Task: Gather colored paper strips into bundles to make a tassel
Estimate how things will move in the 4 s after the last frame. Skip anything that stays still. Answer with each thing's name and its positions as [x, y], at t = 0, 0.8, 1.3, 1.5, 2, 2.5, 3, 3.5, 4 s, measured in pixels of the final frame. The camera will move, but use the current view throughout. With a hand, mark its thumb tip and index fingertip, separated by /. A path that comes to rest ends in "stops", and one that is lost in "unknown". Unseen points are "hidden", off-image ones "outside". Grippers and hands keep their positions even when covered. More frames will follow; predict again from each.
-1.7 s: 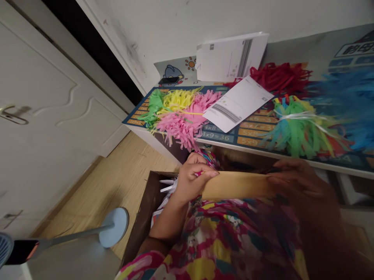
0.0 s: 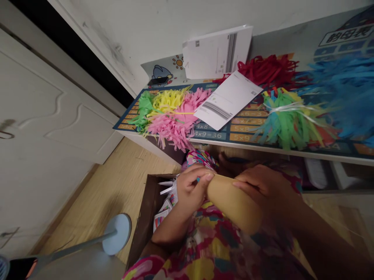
brown paper envelope: [237, 202] [236, 202] [238, 201] [241, 197] [236, 199] [241, 201] [246, 194] [240, 198] [247, 193]
left hand: [211, 173]/[216, 174] [217, 174]/[218, 178] [208, 171]/[208, 174] [209, 171]/[209, 172] [204, 172]/[205, 174] [206, 173]/[207, 176] [207, 167]/[206, 169] [197, 168]/[196, 170] [202, 168]/[201, 170]
right hand: [235, 178]/[234, 186] [242, 182]/[239, 188] [260, 180]/[257, 188] [264, 177]/[265, 187] [261, 178]/[249, 172] [254, 177]/[248, 179] [272, 173]/[263, 177] [266, 172]/[258, 175] [272, 174]/[260, 163]

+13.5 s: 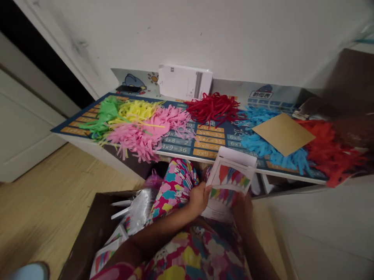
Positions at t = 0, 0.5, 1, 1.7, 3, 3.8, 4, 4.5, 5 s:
white printed tassel package: [228, 185] [224, 184] [220, 184] [216, 190] [219, 189] [220, 190] stops
left hand: [210, 185]/[208, 192] [205, 181]/[205, 186] [208, 167]/[212, 167] [208, 165]/[204, 163] [213, 170]/[212, 168] [217, 176]/[219, 173] [217, 175]/[219, 174] [220, 180]/[213, 161] [218, 181]/[213, 164]
right hand: [240, 192]/[238, 187] [240, 180]/[236, 180] [241, 174]/[246, 164] [238, 173]/[237, 172] [239, 176]/[235, 176] [233, 183]/[230, 178] [234, 183]/[228, 177] [230, 183]/[222, 180] [223, 176]/[217, 176]

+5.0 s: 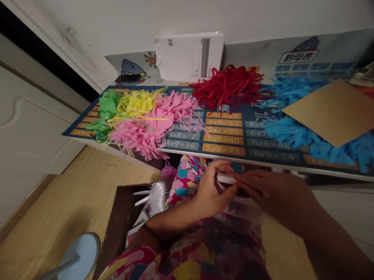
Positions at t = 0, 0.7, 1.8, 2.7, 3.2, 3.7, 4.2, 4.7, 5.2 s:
white printed tassel package: [238, 202] [245, 207] [248, 203] [249, 208] [252, 210] [250, 211] [253, 213] [260, 217] [246, 210]
left hand: [235, 187]/[228, 165] [252, 202]/[233, 179] [261, 192]/[258, 180] [264, 201]/[262, 186] [262, 200]/[263, 189] [258, 202]/[261, 191] [258, 202]/[261, 193] [262, 211]/[279, 203] [242, 205]/[242, 187]
right hand: [242, 182]/[234, 178] [254, 189]/[246, 186] [254, 196]/[244, 192] [253, 200]/[246, 191] [258, 203]/[248, 190] [253, 203]/[247, 187] [260, 208]/[249, 188] [260, 211]/[253, 189] [263, 210]/[259, 197]

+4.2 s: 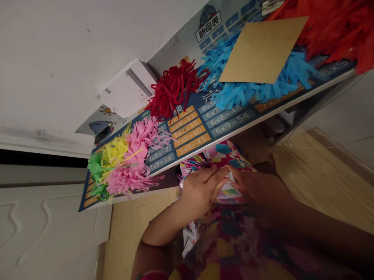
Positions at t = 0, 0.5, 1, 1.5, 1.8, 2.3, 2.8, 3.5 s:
white printed tassel package: [230, 191] [234, 192] [227, 190] [209, 192] [210, 196] [209, 199] [202, 200] [223, 195]
left hand: [225, 181]/[228, 170] [227, 188]/[236, 172] [218, 190]/[210, 175] [204, 186]/[199, 174] [208, 183]/[203, 172] [207, 189]/[203, 175] [196, 189]/[196, 185] [208, 195]/[210, 188]
right hand: [235, 183]/[225, 168] [236, 185]/[226, 168] [245, 180]/[236, 171] [219, 178]/[212, 175] [211, 181]/[206, 171] [210, 180]/[203, 177] unknown

